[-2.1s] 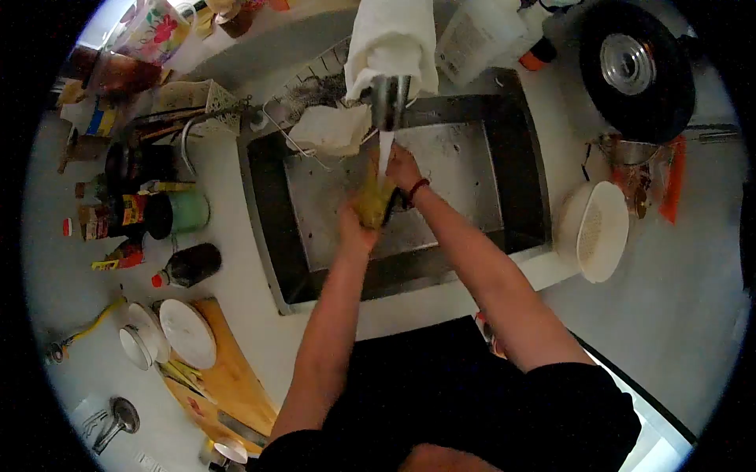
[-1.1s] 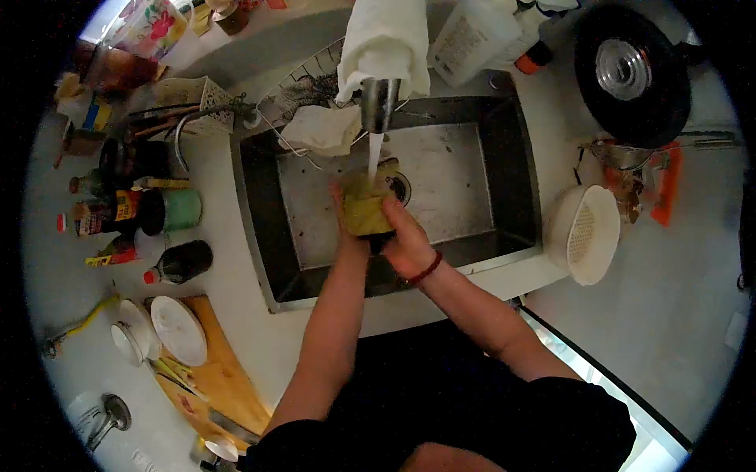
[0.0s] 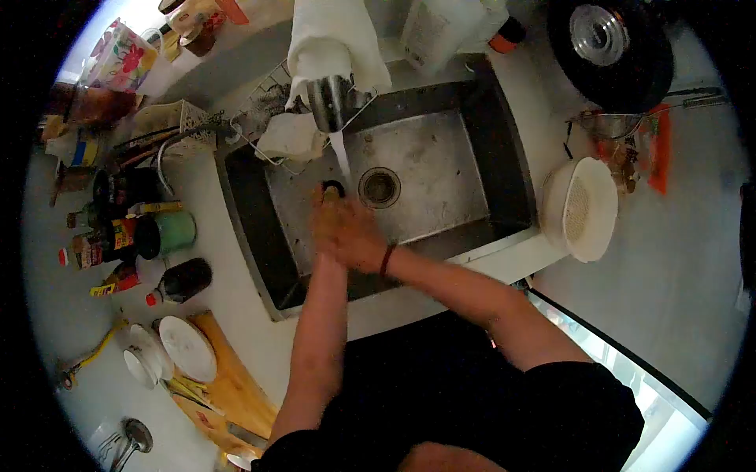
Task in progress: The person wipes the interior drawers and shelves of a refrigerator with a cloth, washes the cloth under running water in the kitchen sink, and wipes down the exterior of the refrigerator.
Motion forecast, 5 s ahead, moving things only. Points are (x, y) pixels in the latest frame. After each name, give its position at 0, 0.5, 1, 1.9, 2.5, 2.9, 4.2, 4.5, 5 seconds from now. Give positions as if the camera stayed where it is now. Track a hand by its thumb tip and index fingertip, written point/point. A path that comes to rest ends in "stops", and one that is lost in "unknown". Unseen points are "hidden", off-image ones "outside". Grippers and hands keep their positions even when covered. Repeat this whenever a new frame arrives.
yellow and dark gray cleaning cloth: (332, 195) (349, 197) (350, 192) (332, 196) (359, 223) (394, 224) (481, 194) (494, 229) (438, 147)
left hand: (319, 194)/(337, 187) (314, 192)/(337, 182) (319, 186)/(338, 179) (289, 214)/(317, 212) (323, 219)/(356, 207) (388, 231)/(407, 212) (447, 196)/(485, 211) (511, 237)/(511, 234) (467, 186)/(465, 190)
right hand: (321, 230)/(320, 212) (344, 178)/(337, 173) (362, 152)/(345, 152) (359, 196)/(349, 184) (372, 209)/(368, 171) (413, 187)/(374, 178) (505, 173)/(467, 162) (495, 226)/(471, 197) (437, 162)/(438, 151)

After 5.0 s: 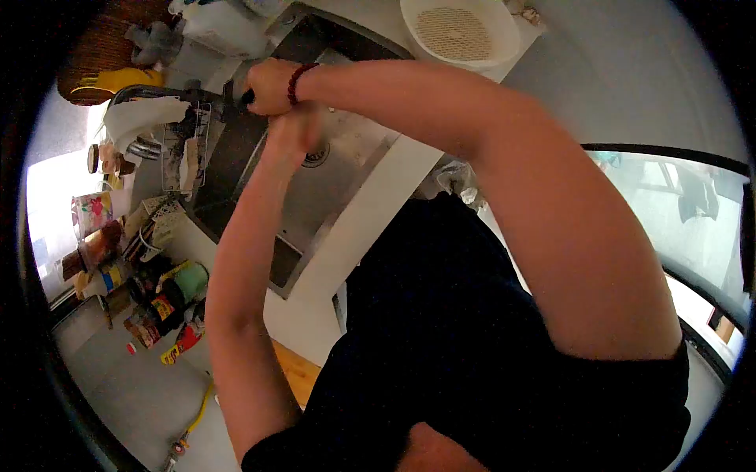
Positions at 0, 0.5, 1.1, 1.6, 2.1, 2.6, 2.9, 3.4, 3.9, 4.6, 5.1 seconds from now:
yellow and dark gray cleaning cloth: (249, 98) (258, 92) (554, 235) (633, 335) (659, 313) (662, 333) (664, 339) (671, 336) (655, 323) (625, 314) (624, 315)
left hand: (302, 97)/(307, 100) (309, 107)/(307, 105) (423, 157)/(413, 141) (653, 323)/(642, 322) (670, 310)/(662, 314) (671, 331)/(665, 333) (674, 334)/(667, 338) (676, 332)/(670, 336) (660, 317)/(655, 321) (629, 308)/(624, 312) (627, 310)/(623, 314)
right hand: (252, 106)/(257, 99) (257, 103)/(260, 92) (569, 214)/(564, 202) (652, 334)/(647, 325) (622, 358)/(619, 353) (587, 367)/(583, 366) (607, 362)/(603, 362) (618, 350)/(615, 349) (601, 343)/(600, 342) (563, 352)/(562, 355) (554, 349)/(552, 354)

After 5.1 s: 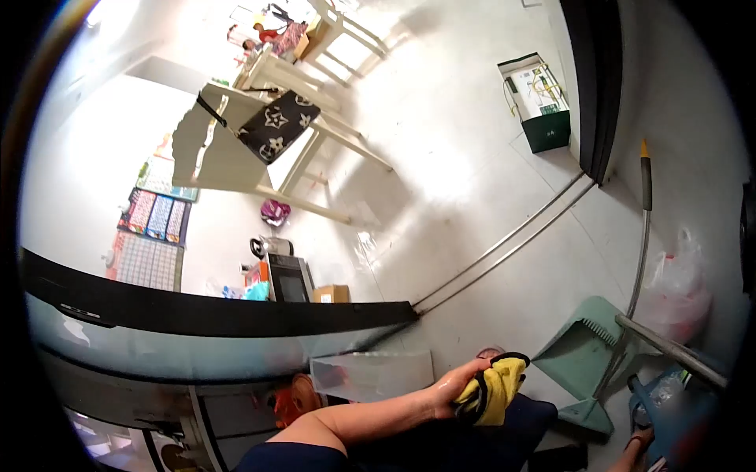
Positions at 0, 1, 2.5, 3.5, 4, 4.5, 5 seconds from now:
yellow and dark gray cleaning cloth: (493, 388) (410, 442) (182, 18) outside outside outside outside
left hand: (489, 364)/(508, 376) (401, 414)/(439, 425) (183, 14)/(203, 3) outside outside outside outside
right hand: (640, 424)/(651, 424) outside outside outside outside outside outside

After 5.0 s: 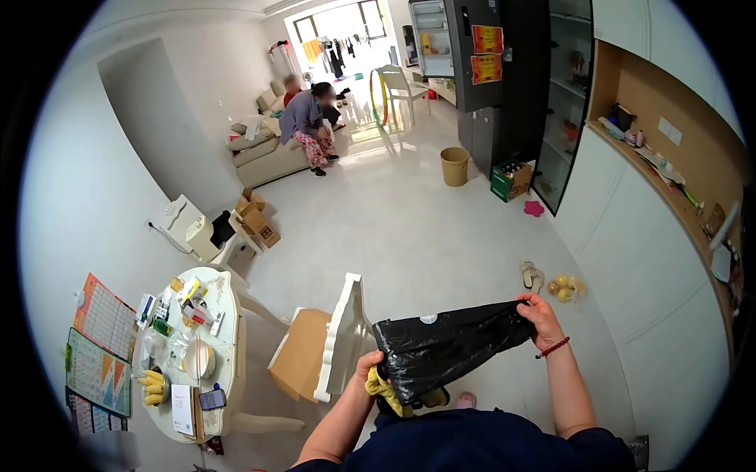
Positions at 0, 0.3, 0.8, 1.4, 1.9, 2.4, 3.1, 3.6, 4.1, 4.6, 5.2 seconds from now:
yellow and dark gray cleaning cloth: (395, 394) (415, 333) (419, 224) (416, 167) (407, 146) (372, 137) (392, 146) (380, 169) (412, 163) (423, 123) (415, 116)
roll of black plastic trash bags: (449, 346) (455, 301) (452, 235) (444, 180) (435, 156) (411, 146) (412, 152) (421, 166) stops
left hand: (380, 353)/(405, 342) (390, 294)/(416, 291) (432, 193)/(446, 200) (413, 153)/(429, 153) (404, 131)/(413, 136) (374, 125)/(383, 129) (394, 133)/(396, 134) (377, 160)/(378, 164) (403, 156)/(404, 160) (414, 107)/(417, 110) (408, 120)/(407, 120)
right hand: (520, 306)/(519, 299) (522, 253)/(519, 249) (457, 190)/(450, 181) (440, 133)/(435, 140) (429, 110)/(430, 114) (407, 100)/(408, 103) (400, 116)/(396, 119) (425, 124)/(426, 129) (474, 172)/(477, 176) (431, 130)/(424, 132) (414, 112)/(414, 116)

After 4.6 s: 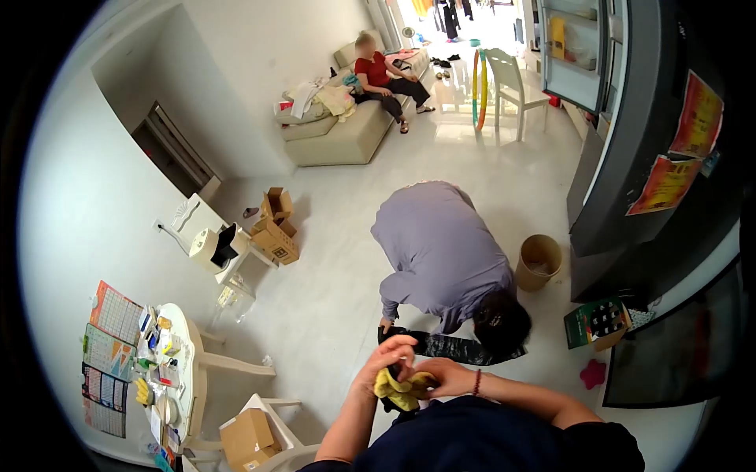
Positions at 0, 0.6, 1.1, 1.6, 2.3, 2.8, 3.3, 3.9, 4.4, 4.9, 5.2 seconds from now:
yellow and dark gray cleaning cloth: (402, 388) (384, 377) (395, 383) (405, 380) (422, 377) (476, 378) (535, 331) (648, 140) (653, 53) (649, 19) (638, 10)
left hand: (395, 354)/(412, 342) (364, 379)/(362, 374) (378, 374)/(381, 361) (387, 375)/(392, 369) (405, 369)/(409, 368) (451, 359)/(451, 358) (499, 320)/(508, 304) (610, 150)/(613, 145) (607, 135)/(612, 130) (602, 133)/(601, 128) (605, 137)/(597, 125)
right hand: (421, 395)/(413, 377) (374, 383)/(385, 373) (388, 387)/(407, 377) (431, 378)/(440, 367) (448, 374)/(450, 364) (499, 377)/(501, 368) (570, 320)/(563, 319) (641, 161)/(641, 147) (633, 19)/(639, 21) outside (625, 1)/outside

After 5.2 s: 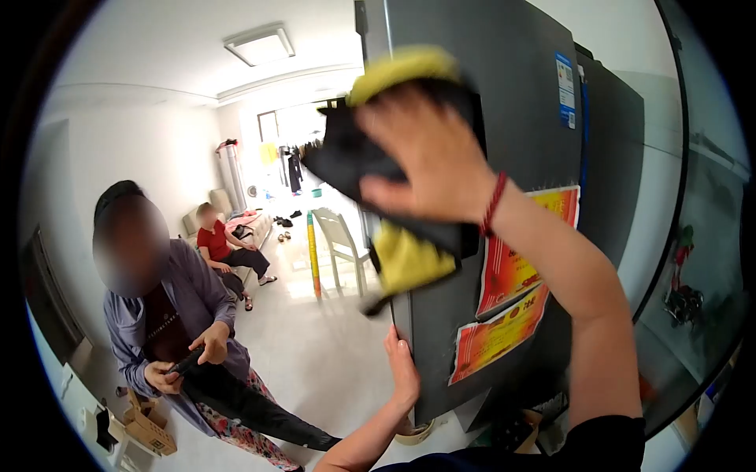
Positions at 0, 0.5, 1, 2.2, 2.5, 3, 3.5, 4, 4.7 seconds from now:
yellow and dark gray cleaning cloth: (399, 171) (396, 125) (403, 154) (532, 157) (473, 206) (469, 232) (398, 284) (401, 287) (392, 327)
left hand: (400, 344)/(391, 326) (403, 349)/(392, 330) (401, 342)/(390, 324) (389, 337)/(397, 320) (389, 334)/(387, 318) (391, 329)/(386, 314) (384, 333)/(380, 322) (381, 304)/(388, 288) (382, 290)/(382, 276)
right hand: (372, 169)/(370, 118) (340, 53)/(365, 37) (361, 153)/(378, 135) (515, 107)/(541, 81) (461, 167)/(453, 131) (458, 169)/(450, 134) (375, 309)/(371, 288) (388, 315)/(384, 302) (359, 250)/(389, 228)

